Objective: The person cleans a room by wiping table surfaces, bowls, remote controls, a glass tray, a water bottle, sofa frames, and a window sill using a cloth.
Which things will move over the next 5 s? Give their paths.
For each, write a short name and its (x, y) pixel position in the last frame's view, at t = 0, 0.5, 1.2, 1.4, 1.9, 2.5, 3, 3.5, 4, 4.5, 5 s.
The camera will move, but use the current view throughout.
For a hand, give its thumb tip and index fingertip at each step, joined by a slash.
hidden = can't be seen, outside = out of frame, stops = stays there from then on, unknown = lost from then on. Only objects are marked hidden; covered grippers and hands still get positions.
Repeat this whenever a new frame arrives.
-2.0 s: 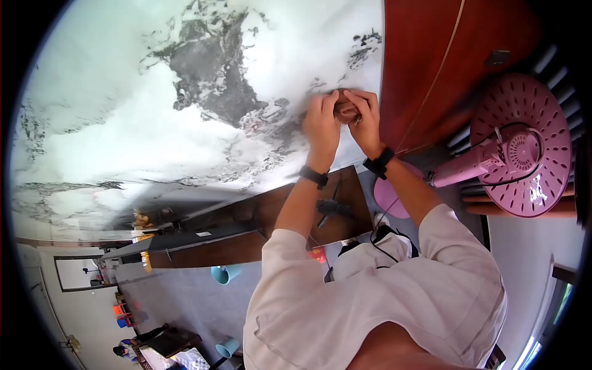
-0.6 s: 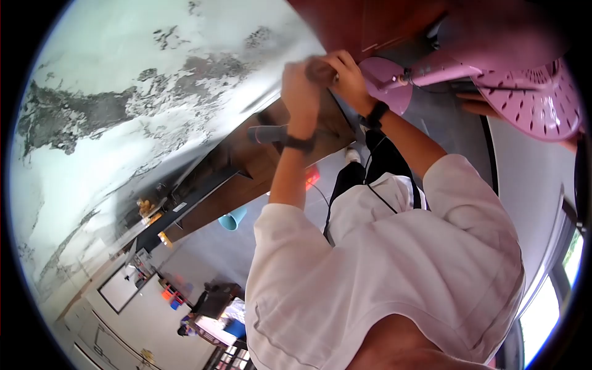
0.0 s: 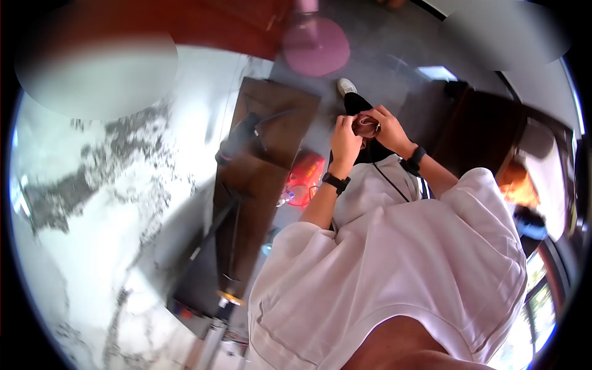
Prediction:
brown cloth: (365, 126) (469, 148) (512, 165) (517, 152) (516, 154) (522, 137) (499, 192) (500, 187) (455, 238) (478, 212) (487, 182)
left hand: (356, 132)/(356, 119) (462, 144)/(472, 136) (508, 160)/(516, 159) (513, 145)/(518, 145) (514, 146)/(519, 151) (524, 130)/(525, 133) (504, 187)/(504, 192) (500, 183)/(503, 188) (460, 234)/(461, 239) (482, 206)/(483, 214) (485, 178)/(494, 182)
right hand: (370, 131)/(363, 115) (466, 151)/(476, 139) (509, 172)/(519, 165) (517, 159)/(525, 154) (513, 158)/(521, 159) (520, 139)/(525, 144) (493, 190)/(499, 195) (494, 189)/(501, 195) (450, 236)/(457, 244) (477, 209)/(480, 220) (486, 180)/(490, 186)

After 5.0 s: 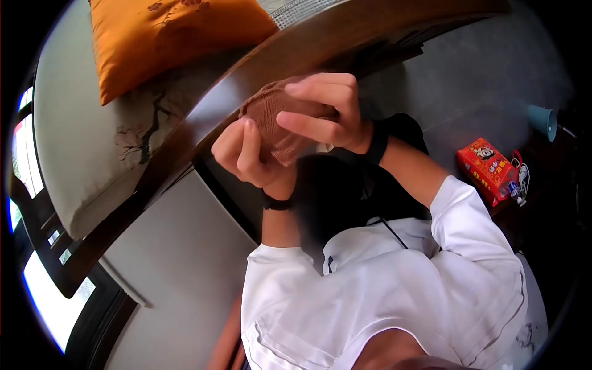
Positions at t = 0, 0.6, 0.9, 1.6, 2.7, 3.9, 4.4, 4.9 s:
brown cloth: (282, 118) (286, 125) (313, 116) (348, 91) (327, 103) (280, 123) (327, 90) (407, 106)
left hand: (286, 113)/(248, 119) (267, 125)/(265, 118) (284, 110)/(294, 104) (323, 86)/(340, 80) (306, 97)/(314, 92) (270, 124)/(270, 119) (315, 90)/(320, 82) (372, 106)/(389, 80)
right hand: (284, 117)/(276, 118) (286, 120)/(281, 120) (306, 112)/(322, 115) (340, 79)/(360, 81) (315, 93)/(328, 90) (284, 119)/(273, 117) (338, 88)/(328, 79) (407, 109)/(429, 85)

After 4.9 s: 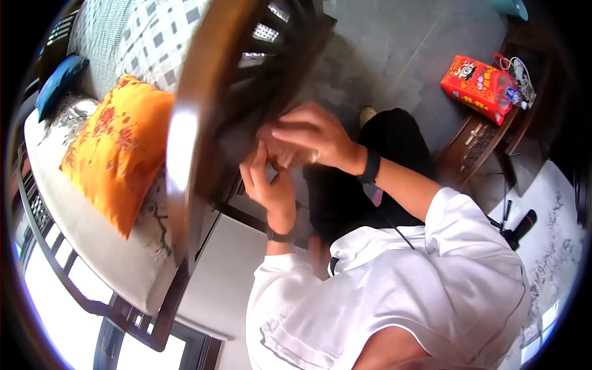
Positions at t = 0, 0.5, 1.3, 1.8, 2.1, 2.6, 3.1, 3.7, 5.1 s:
brown cloth: (287, 148) (219, 69) outside hidden hidden hidden hidden hidden hidden
left hand: (273, 155)/(260, 141) (217, 95)/(189, 60) outside unknown
right hand: (285, 153)/(275, 135) (238, 53)/(180, 26) outside unknown

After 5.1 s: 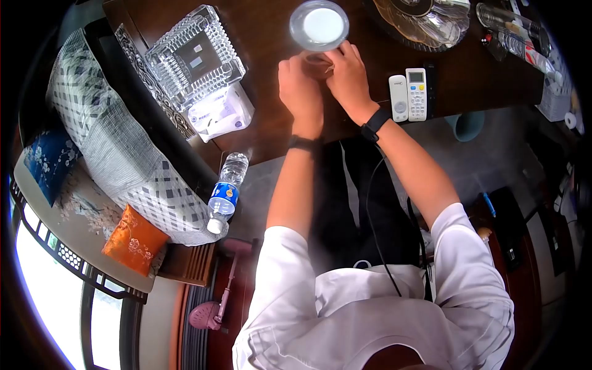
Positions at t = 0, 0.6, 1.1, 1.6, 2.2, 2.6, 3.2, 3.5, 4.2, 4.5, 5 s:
brown cloth: (317, 66) (320, 14) (299, 86) (259, 52) (312, 91) (290, 85) (340, 116) (401, 126) (453, 112) (431, 98) (456, 87)
square glass ashtray: (195, 59) (195, 59) (195, 59) (182, 57) (178, 54) stops
small white remote: (399, 98) (399, 98) (399, 98) (399, 98) (399, 98) (399, 98) (399, 98) (399, 98) (399, 98) (377, 95) (366, 91)
white remote with display: (416, 94) (416, 94) (416, 94) (416, 94) (416, 94) (416, 94) (416, 94) (416, 94) (416, 94) (392, 81) (372, 70)
black remote: (431, 91) (431, 91) (431, 91) (431, 91) (431, 91) (431, 91) (431, 91) (431, 91) (431, 91) (411, 70) (392, 72)
left hand: (305, 71)/(307, 55) (300, 18)/(304, 7) (284, 93)/(285, 80) (250, 60)/(246, 49) (299, 96)/(300, 83) (281, 89)/(279, 76) (327, 122)/(329, 108) (390, 131)/(391, 118) (445, 115)/(447, 103) (427, 100)/(425, 89) (448, 88)/(451, 78)
right hand: (322, 63)/(317, 48) (324, 17)/(318, 1) (313, 89)/(296, 69) (271, 54)/(256, 37) (324, 97)/(309, 73) (306, 84)/(287, 65) (356, 124)/(342, 101) (406, 129)/(404, 109) (459, 115)/(458, 98) (437, 98)/(434, 84) (459, 90)/(459, 73)

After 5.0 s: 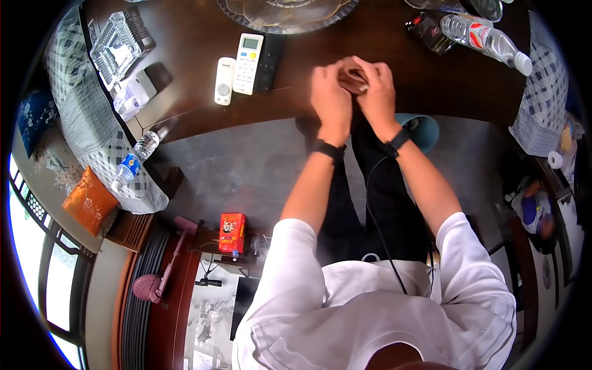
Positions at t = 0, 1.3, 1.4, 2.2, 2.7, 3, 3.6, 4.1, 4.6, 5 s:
brown cloth: (352, 77) (392, 80) (392, 81) (412, 64) (335, 114) (340, 136) (321, 157) (335, 137) (309, 203) (334, 163)
amber glass bowl: (288, 7) (288, 7) outside outside (364, 83) (363, 105) (309, 147) (308, 160) (325, 163) (348, 155)
left hand: (338, 78)/(343, 66) outside outside (208, 14)/outside (315, 123)/(291, 82) (321, 161)/(280, 108) (292, 213)/(236, 162) (279, 216)/(231, 166) (283, 209)/(257, 163) (320, 211)/(293, 167)
right hand: (360, 83)/(354, 60) (403, 89)/(405, 62) (401, 87)/(403, 61) (412, 70)/(431, 44) (329, 119)/(339, 75) (321, 136)/(333, 99) (327, 157)/(315, 135) (338, 141)/(340, 121) (306, 217)/(305, 192) (316, 173)/(322, 140)

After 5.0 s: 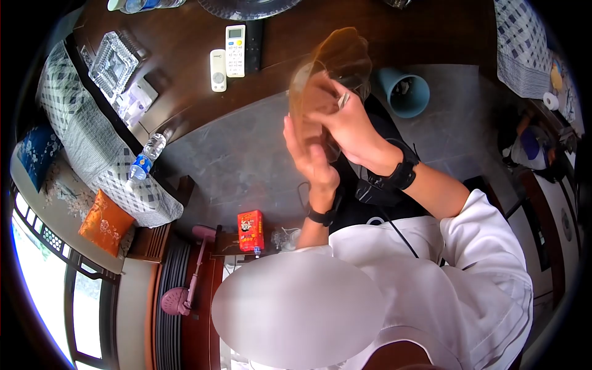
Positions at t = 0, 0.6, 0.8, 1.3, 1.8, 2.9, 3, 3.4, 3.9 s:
brown cloth: (319, 100) (306, 95) (323, 62) (297, 120) (298, 104) (335, 94) (335, 93) (348, 87) (375, 80)
amber glass bowl: (329, 91) (317, 88) (314, 89) (306, 93) (306, 96) (170, 60) stops
large clear glass plate: (250, 6) (250, 6) (250, 6) (250, 6) (250, 6) (250, 6) (250, 6) (250, 6) outside
left hand: (317, 146)/(287, 116) (325, 147)/(279, 120) (334, 154)/(279, 131) (307, 146)/(266, 121) (299, 151)/(260, 122) (168, 93)/(171, 88) (172, 89)/(173, 85) (176, 109)/(181, 106) (263, 2)/(272, 2)
right hand: (305, 110)/(305, 84) (294, 116)/(292, 76) (301, 72)/(308, 51) (292, 127)/(284, 108) (292, 111)/(288, 87) (336, 96)/(333, 82) (335, 95)/(333, 82) (347, 93)/(348, 72) (374, 86)/(378, 66)

